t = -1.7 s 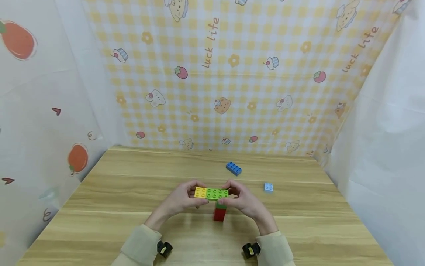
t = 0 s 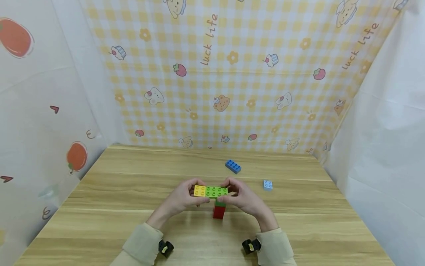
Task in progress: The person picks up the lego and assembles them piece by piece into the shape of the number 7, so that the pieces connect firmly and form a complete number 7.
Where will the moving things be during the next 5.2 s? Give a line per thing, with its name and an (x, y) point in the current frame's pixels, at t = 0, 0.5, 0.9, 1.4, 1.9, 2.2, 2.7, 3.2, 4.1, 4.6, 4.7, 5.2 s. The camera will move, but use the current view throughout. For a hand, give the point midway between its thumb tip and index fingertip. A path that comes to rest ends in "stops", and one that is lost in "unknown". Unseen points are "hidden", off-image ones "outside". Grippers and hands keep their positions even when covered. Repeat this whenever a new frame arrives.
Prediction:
long blue lego brick: (233, 166) (233, 166) (233, 166) (233, 166) (233, 166) (233, 166) (232, 165) (232, 165) (231, 158) (226, 163) (226, 166) (220, 174)
right hand: (217, 197) (229, 185) (241, 181) (240, 176) (239, 166) (238, 165) (236, 168) (233, 170) (233, 163) (228, 168) (228, 170) (223, 180)

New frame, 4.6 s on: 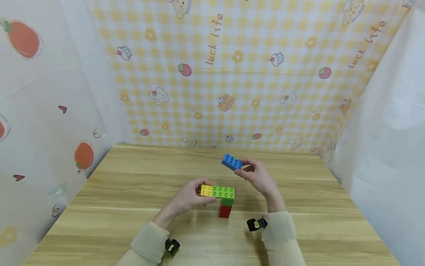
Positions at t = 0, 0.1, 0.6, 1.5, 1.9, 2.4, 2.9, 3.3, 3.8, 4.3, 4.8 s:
red, green and yellow lego assembly: (224, 197) (224, 196) (224, 196) (226, 203) (227, 203) (227, 205) (227, 198) stops
long blue lego brick: (232, 163) (232, 165) (226, 173) (213, 187) stops
right hand: (233, 167) (233, 170) (228, 179) (216, 191) (216, 193) (216, 193) (212, 193) stops

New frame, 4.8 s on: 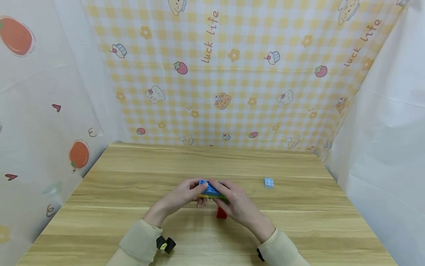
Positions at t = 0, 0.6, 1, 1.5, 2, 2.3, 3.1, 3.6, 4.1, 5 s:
right hand: (208, 192) (208, 193) (208, 193) (208, 193) (210, 193) (211, 193) (210, 194) (211, 194) (229, 182) (267, 179)

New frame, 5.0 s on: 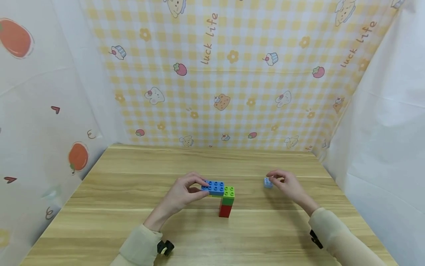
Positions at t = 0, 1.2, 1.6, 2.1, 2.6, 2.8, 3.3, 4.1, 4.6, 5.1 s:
small light blue lego brick: (268, 183) (268, 182) (268, 182) (263, 173) (259, 168) (258, 170) (242, 181) (231, 188) stops
right hand: (266, 179) (268, 184) (267, 186) (262, 176) (257, 169) (255, 172) (240, 183) (229, 190) stops

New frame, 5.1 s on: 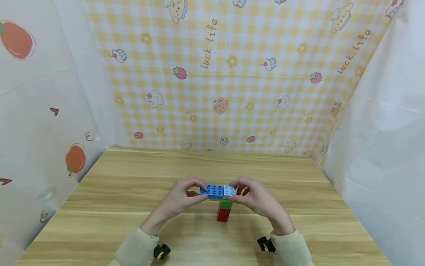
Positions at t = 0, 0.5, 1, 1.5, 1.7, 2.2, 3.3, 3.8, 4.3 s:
red, green and yellow lego assembly: (225, 204) (225, 205) (226, 204) (224, 204) (224, 204) (224, 204) (223, 187) (224, 177) (224, 178)
long blue lego brick: (212, 191) (212, 191) (213, 192) (211, 190) (211, 191) (211, 192) (210, 173) (211, 165) (212, 167)
small light blue lego brick: (228, 191) (228, 192) (229, 192) (228, 191) (228, 191) (228, 192) (226, 172) (225, 164) (224, 167)
left hand: (204, 196) (204, 196) (205, 196) (203, 192) (199, 190) (199, 198) (198, 179) (200, 170) (201, 174)
right hand: (226, 196) (226, 197) (226, 197) (225, 198) (226, 198) (226, 201) (224, 183) (224, 173) (222, 177)

